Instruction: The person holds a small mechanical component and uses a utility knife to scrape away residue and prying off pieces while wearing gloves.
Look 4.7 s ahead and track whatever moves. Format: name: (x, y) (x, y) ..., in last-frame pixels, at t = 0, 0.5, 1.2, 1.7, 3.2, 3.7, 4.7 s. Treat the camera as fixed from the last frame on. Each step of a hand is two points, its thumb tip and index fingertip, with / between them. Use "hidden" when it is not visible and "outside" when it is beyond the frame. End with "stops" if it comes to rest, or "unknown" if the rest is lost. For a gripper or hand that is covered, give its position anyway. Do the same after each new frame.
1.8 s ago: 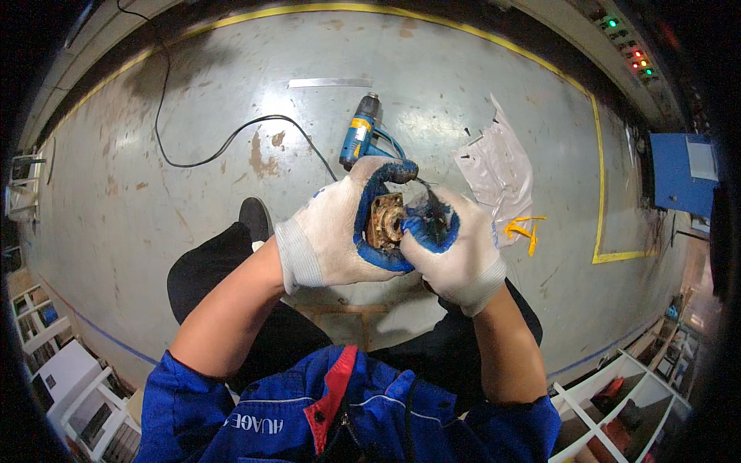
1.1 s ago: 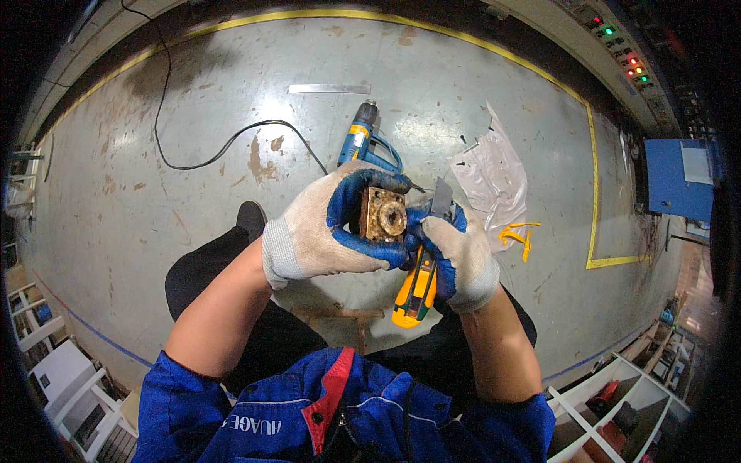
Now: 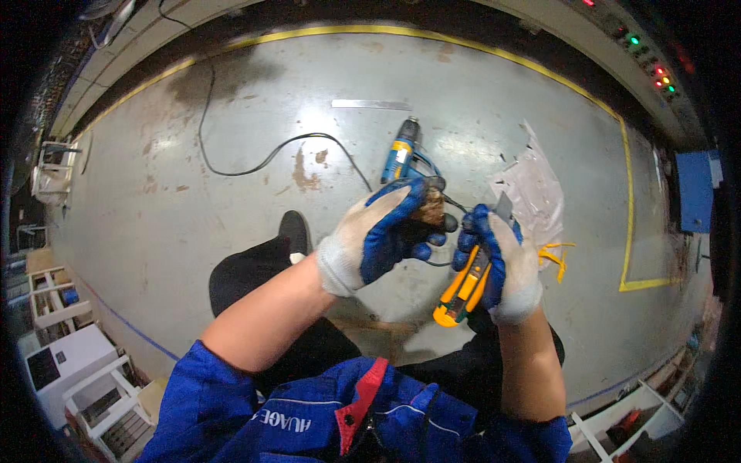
square brass component with center hole: (428, 206) (415, 178) (423, 211) (424, 210) (421, 213) (420, 208) (425, 211)
yellow utility knife: (471, 275) (479, 278) (472, 253) (469, 252) (464, 250) (461, 248) (464, 243)
left hand: (409, 181)/(437, 192) (419, 182)/(429, 170) (458, 265)/(426, 173) (458, 258)/(426, 174) (445, 250)/(429, 180) (458, 246)/(432, 184) (458, 269)/(429, 172)
right hand: (488, 215)/(470, 218) (491, 235)/(469, 230) (448, 262)/(471, 239) (453, 266)/(476, 241) (458, 267)/(476, 241) (453, 257)/(469, 237) (447, 259)/(463, 241)

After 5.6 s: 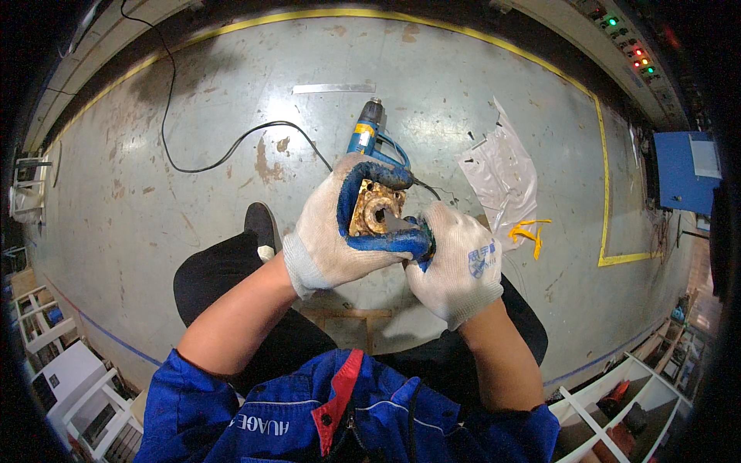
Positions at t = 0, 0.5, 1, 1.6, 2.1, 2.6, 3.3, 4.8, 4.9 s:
square brass component with center hole: (377, 210) (380, 213) (381, 217) (381, 222) (381, 215) (377, 203) (385, 213) (314, 205) (313, 205)
yellow utility knife: (421, 236) (420, 242) (422, 241) (420, 244) (416, 231) (437, 245) (433, 244) (339, 225) (338, 225)
left hand: (417, 261)/(395, 177) (411, 270)/(398, 178) (413, 268)/(401, 183) (406, 276)/(399, 190) (412, 267)/(404, 195) (416, 260)/(393, 167) (416, 255)/(393, 180) (313, 217)/(305, 197) (313, 215)/(304, 196)
right hand: (409, 252)/(425, 227) (402, 255)/(423, 235) (408, 253)/(426, 233) (398, 256)/(417, 236) (404, 246)/(422, 223) (414, 252)/(434, 232) (420, 257)/(441, 238) (338, 231)/(343, 225) (337, 230)/(343, 225)

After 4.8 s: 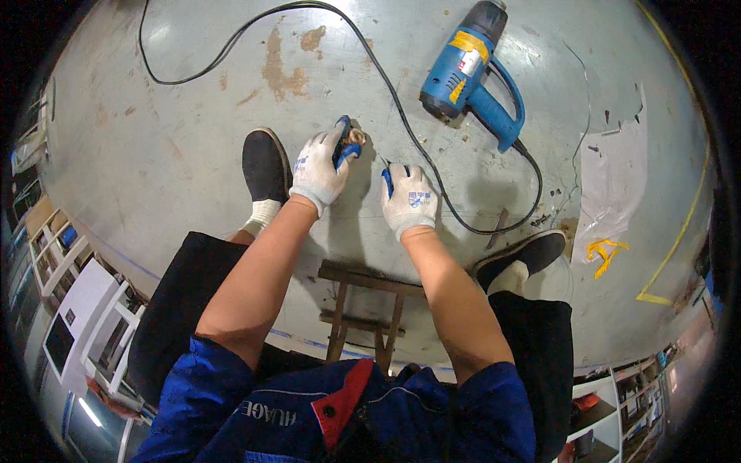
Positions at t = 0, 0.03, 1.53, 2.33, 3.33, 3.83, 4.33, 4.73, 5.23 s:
yellow utility knife: (388, 172) (387, 172) hidden hidden hidden hidden (373, 152) hidden hidden
left hand: (349, 157)/(340, 124) (349, 154)/(339, 121) (358, 154)/(342, 126) (360, 153)/(342, 125) (355, 146)/(341, 120) (355, 150)/(341, 120) (358, 150)/(342, 119) stops
right hand: (384, 181)/(394, 174) (384, 180)/(393, 172) (372, 161)/(376, 155) (374, 159)/(376, 156) (368, 156)/(372, 149) (367, 163)/(372, 151) (378, 169)/(377, 157) stops

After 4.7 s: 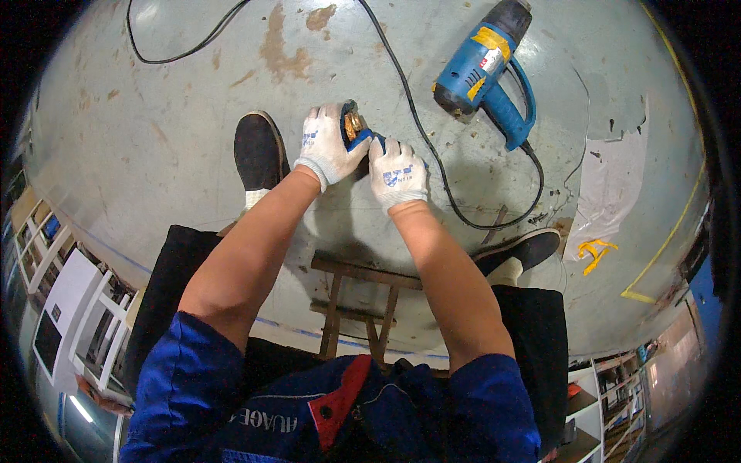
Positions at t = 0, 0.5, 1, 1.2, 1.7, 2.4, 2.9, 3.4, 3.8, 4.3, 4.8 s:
square brass component with center hole: (353, 124) (355, 126) (353, 126) (357, 139) (357, 142) outside hidden outside outside outside outside
yellow utility knife: hidden hidden hidden hidden (439, 156) (448, 450) stops
left hand: (363, 137)/(345, 104) (364, 135)/(345, 108) (364, 136)/(345, 109) (368, 146)/(354, 115) (369, 166)/(349, 124) unknown
right hand: (379, 160)/(378, 148) (379, 158)/(378, 147) (378, 156)/(378, 146) (378, 151)/(379, 141) (433, 160)/(457, 143) unknown

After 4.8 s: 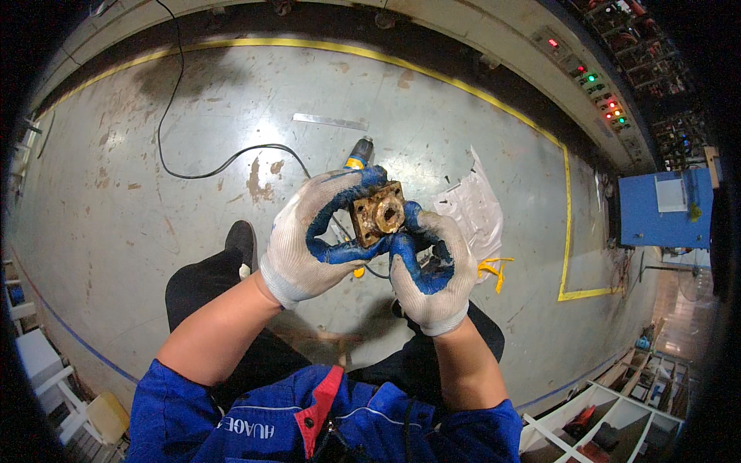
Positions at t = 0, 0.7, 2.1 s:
square brass component with center hole: (379, 213) (377, 212) (364, 235)
left hand: (373, 246)/(363, 178) (384, 248)/(361, 176) (389, 281)/(379, 187)
right hand: (403, 252)/(417, 218) (387, 255)/(413, 218) (405, 249)/(406, 219)

